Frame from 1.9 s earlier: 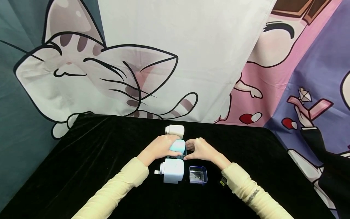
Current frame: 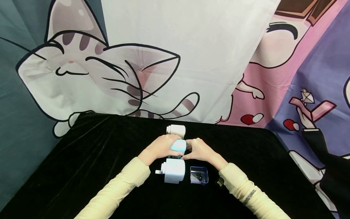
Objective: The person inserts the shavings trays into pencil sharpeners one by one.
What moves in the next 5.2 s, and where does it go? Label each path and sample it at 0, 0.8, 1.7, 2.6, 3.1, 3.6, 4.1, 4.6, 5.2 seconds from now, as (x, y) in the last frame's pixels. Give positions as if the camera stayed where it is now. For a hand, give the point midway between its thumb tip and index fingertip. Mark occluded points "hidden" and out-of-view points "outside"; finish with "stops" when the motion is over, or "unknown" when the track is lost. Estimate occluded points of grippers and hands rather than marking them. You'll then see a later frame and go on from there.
left hand: (181, 148) (180, 147) (179, 144) (177, 143) (181, 147) (180, 152) (180, 158) (180, 164) (181, 169)
right hand: (181, 154) (183, 154) (187, 151) (190, 150) (191, 151) (194, 156) (195, 160) (196, 165) (199, 172)

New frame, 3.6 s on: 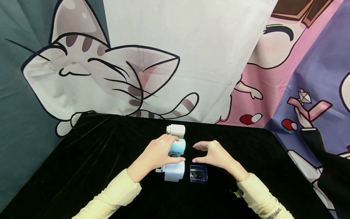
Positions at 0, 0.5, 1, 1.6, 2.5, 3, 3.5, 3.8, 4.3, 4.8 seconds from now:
translucent dark blue shavings tray: (199, 173) (199, 173) (199, 173) (199, 173) (199, 174) (198, 173) (195, 172) (194, 172) (192, 173) (190, 173)
left hand: (180, 150) (180, 156) (179, 162) (180, 168) stops
right hand: (193, 154) (194, 158) (195, 163) (198, 170) (200, 176) (199, 175) (196, 174) (195, 174) (193, 175) (191, 174)

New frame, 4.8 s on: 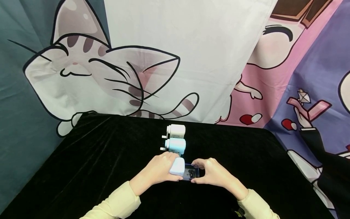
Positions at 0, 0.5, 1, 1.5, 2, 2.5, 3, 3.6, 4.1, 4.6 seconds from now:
right hand: (191, 174) (187, 173) (184, 174) (182, 174) (182, 174) (185, 174) (184, 174) (182, 174) stops

